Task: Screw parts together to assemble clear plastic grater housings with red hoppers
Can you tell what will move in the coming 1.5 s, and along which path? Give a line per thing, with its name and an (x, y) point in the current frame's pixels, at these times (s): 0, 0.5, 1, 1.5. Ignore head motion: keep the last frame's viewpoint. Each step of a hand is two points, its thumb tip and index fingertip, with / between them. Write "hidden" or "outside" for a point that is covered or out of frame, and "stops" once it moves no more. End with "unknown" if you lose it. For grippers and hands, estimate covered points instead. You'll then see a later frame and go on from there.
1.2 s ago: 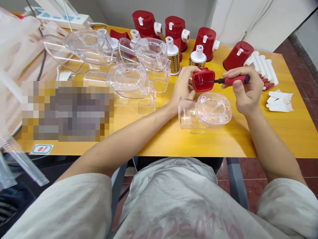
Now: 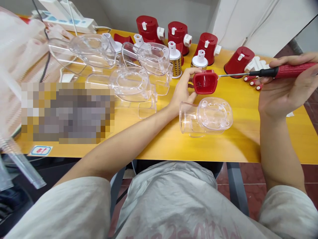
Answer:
red and black screwdriver: (275, 72) (276, 80) (266, 90) (262, 89)
small red plastic cup: (205, 83) (211, 89) (213, 92) (213, 92)
left hand: (204, 91)/(202, 74) (213, 104)/(208, 85) (207, 105)/(207, 78) (189, 72)/(203, 91)
right hand: outside/(287, 63) outside/(298, 68) outside/(280, 77) (314, 73)/(276, 75)

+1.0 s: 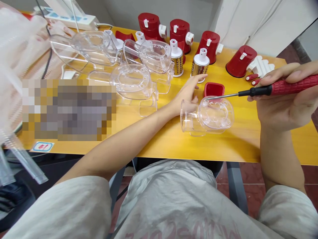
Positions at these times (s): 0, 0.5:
left hand: (208, 104)/(208, 77) (191, 69)/(204, 89)

